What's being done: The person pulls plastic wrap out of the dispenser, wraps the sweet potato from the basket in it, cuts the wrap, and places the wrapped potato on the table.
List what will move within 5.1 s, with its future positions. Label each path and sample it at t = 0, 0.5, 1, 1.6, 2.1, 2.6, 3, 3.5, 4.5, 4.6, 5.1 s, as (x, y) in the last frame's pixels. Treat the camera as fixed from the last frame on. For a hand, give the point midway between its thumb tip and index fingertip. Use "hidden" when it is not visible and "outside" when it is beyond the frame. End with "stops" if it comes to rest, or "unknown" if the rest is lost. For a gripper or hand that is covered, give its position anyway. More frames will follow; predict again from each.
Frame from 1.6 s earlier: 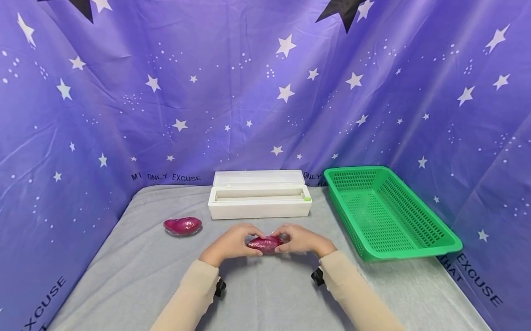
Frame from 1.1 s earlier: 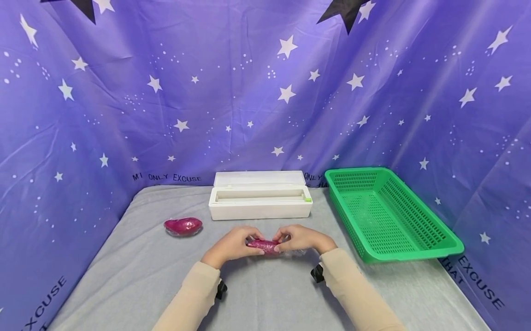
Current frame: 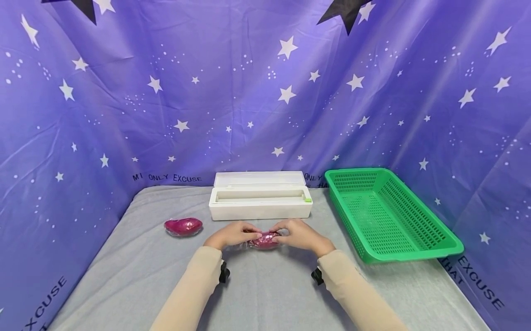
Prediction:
left hand: (264, 236) (263, 234) (263, 231) (266, 244) (267, 241) (268, 246) (270, 263) (277, 271) (272, 246) stops

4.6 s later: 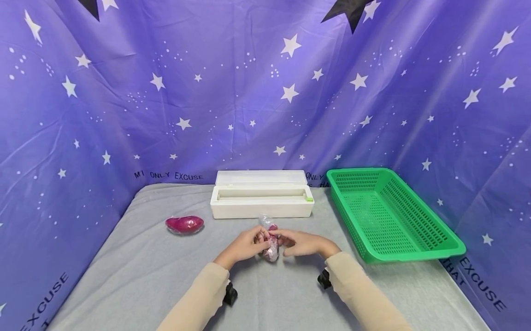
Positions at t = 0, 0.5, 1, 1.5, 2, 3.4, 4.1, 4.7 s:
left hand: (273, 243) (273, 243) (272, 243) (272, 241) (271, 251) (273, 225) (275, 226) (275, 234)
right hand: (278, 244) (273, 245) (274, 241) (274, 239) (274, 239) (277, 241) (275, 231) (275, 233)

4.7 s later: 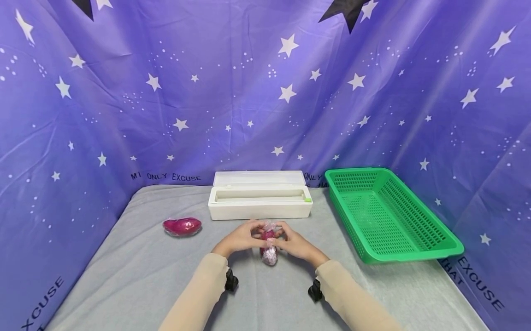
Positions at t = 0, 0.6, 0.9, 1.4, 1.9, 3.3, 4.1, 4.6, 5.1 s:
purple sweet potato in plastic wrap: (269, 246) (268, 246) (269, 246) (269, 247) (269, 247) (265, 246) (265, 241) (264, 238) (264, 237)
left hand: (273, 235) (273, 241) (272, 244) (271, 246) (269, 247) (264, 244) (261, 245) (262, 237) (260, 235)
right hand: (273, 234) (275, 238) (273, 240) (275, 244) (275, 242) (278, 246) (279, 240) (279, 235) (274, 237)

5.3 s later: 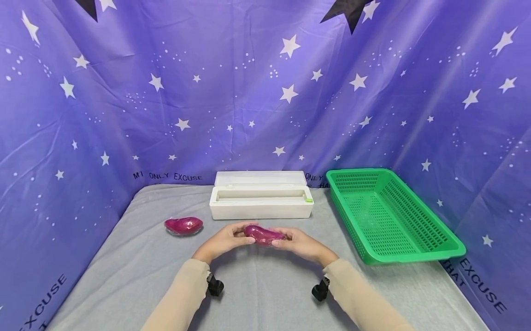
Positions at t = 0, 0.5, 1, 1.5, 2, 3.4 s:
purple sweet potato in plastic wrap: (264, 235) (247, 239) (218, 240) (194, 242) (178, 240) (178, 242)
left hand: (259, 233) (241, 237) (211, 239) (182, 240) (165, 239) (163, 239)
right hand: (274, 238) (255, 243) (229, 242) (212, 243) (198, 243) (201, 245)

